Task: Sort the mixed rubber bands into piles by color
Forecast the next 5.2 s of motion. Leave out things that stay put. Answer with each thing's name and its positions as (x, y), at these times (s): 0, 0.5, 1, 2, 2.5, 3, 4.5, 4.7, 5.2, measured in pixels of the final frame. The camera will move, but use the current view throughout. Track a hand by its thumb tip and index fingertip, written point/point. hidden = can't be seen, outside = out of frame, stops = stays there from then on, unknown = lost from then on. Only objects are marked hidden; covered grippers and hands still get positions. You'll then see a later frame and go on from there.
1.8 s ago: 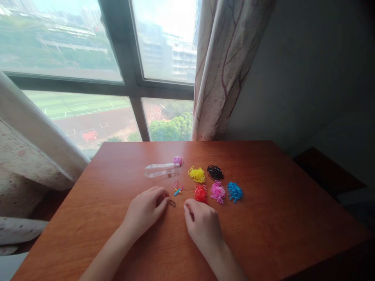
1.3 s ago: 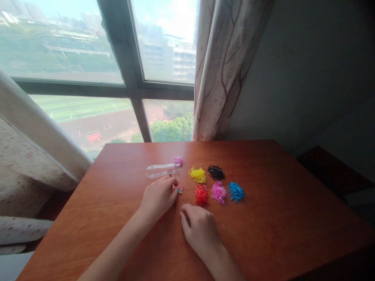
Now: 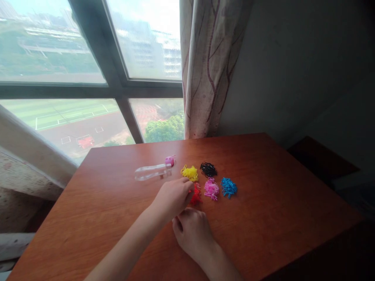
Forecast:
blue rubber band: (169, 194) (169, 194) (169, 194) (166, 194) (172, 199) (233, 189) hidden hidden hidden
left hand: (189, 192)/(189, 196) (171, 191)/(172, 194) (156, 201)/(158, 205) (157, 203)/(158, 206) (157, 203)/(158, 206) (158, 203)/(158, 206) (157, 203)/(158, 206) (158, 202)/(161, 203) (163, 192)/(166, 195)
right hand: (179, 219)/(176, 221) (179, 217)/(176, 220) (179, 211)/(176, 216) (174, 198)/(173, 198) (181, 201)/(178, 203) (238, 190)/(238, 191) (176, 209)/(173, 210) (176, 211)/(173, 215) (176, 212)/(172, 215)

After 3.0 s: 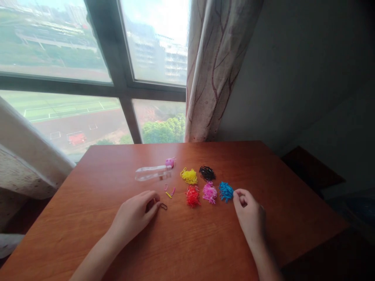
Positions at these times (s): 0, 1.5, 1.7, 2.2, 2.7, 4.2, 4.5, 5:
yellow rubber band: (168, 195) (168, 195) (168, 195) (169, 195) (178, 181) hidden hidden hidden
left hand: (158, 204)/(157, 207) (156, 204)/(157, 207) (158, 203)/(159, 204) (162, 193)/(165, 197) (171, 185)/(172, 188) (158, 204)/(160, 206) stops
right hand: (236, 194)/(236, 195) (175, 211)/(172, 212) (174, 213)/(172, 217) (174, 214)/(171, 217) (173, 215)/(170, 217) (175, 212)/(172, 216) (174, 207)/(172, 209) (173, 196)/(173, 198)

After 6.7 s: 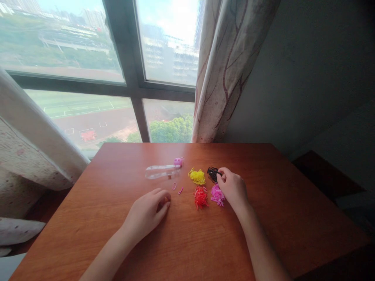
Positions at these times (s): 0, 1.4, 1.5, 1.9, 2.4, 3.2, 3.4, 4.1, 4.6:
pink rubber band: (180, 191) (220, 185) (220, 186) hidden hidden hidden hidden hidden hidden
pink rubber band: (174, 187) (174, 187) (174, 187) (174, 187) (173, 185) (186, 209) (186, 213) (222, 187) (218, 185)
left hand: (165, 204)/(168, 206) (218, 194)/(216, 197) (218, 194)/(216, 197) (210, 192)/(210, 193) (174, 186)/(170, 188) (178, 211)/(182, 216) (179, 212)/(183, 216) (177, 207)/(179, 212) (176, 208)/(179, 212)
right hand: (220, 175)/(218, 173) (184, 228)/(182, 232) (185, 228)/(181, 232) (184, 227)/(181, 230) (186, 228)/(181, 231) (191, 215)/(186, 209) (190, 214)/(187, 219) (227, 190)/(225, 191) (222, 186)/(220, 187)

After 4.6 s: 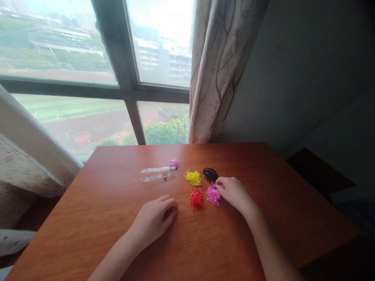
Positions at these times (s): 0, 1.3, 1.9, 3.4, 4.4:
right hand: (218, 186)/(216, 187) (221, 187)/(215, 190) (223, 186)/(217, 189) (206, 189)/(205, 192) (178, 211)/(177, 217)

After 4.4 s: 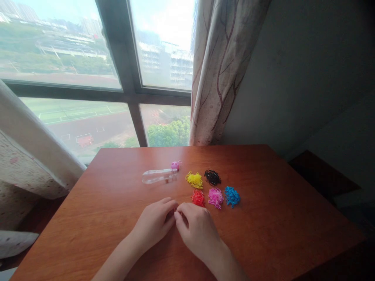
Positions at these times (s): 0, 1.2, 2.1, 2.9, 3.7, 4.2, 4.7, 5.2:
right hand: (180, 214)/(179, 220) (176, 221)/(176, 229) (176, 221)/(175, 229) (201, 183)/(198, 178) (200, 182)/(194, 175) (194, 183)/(187, 175) (191, 179)/(187, 179) (194, 183)/(185, 178)

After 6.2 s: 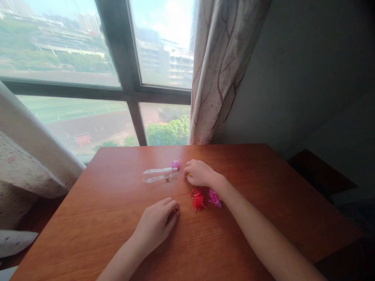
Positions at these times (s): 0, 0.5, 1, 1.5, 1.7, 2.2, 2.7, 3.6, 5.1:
clear plastic loom: (161, 175) (161, 175) (161, 175) (161, 175) (161, 175) (166, 178) (168, 187) (168, 193) (192, 201)
pile of red rubber bands: (197, 199) (197, 199) (197, 199) (197, 199) (197, 199) (197, 199) (197, 199) (197, 192) (209, 183)
left hand: (175, 211)/(176, 217) (175, 212)/(176, 216) (175, 211)/(176, 216) (166, 189)/(168, 183) (165, 179)/(165, 169) (165, 181)/(167, 174) (167, 192)/(170, 180) (170, 200)/(171, 187) (190, 212)/(195, 197)
right hand: (189, 177)/(186, 178) (207, 185)/(204, 189) (207, 188)/(201, 192) (213, 187)/(205, 188) (214, 190)/(207, 191) (227, 189)/(220, 190) (219, 191)/(212, 189) (187, 197)/(190, 195) (210, 164)/(210, 173)

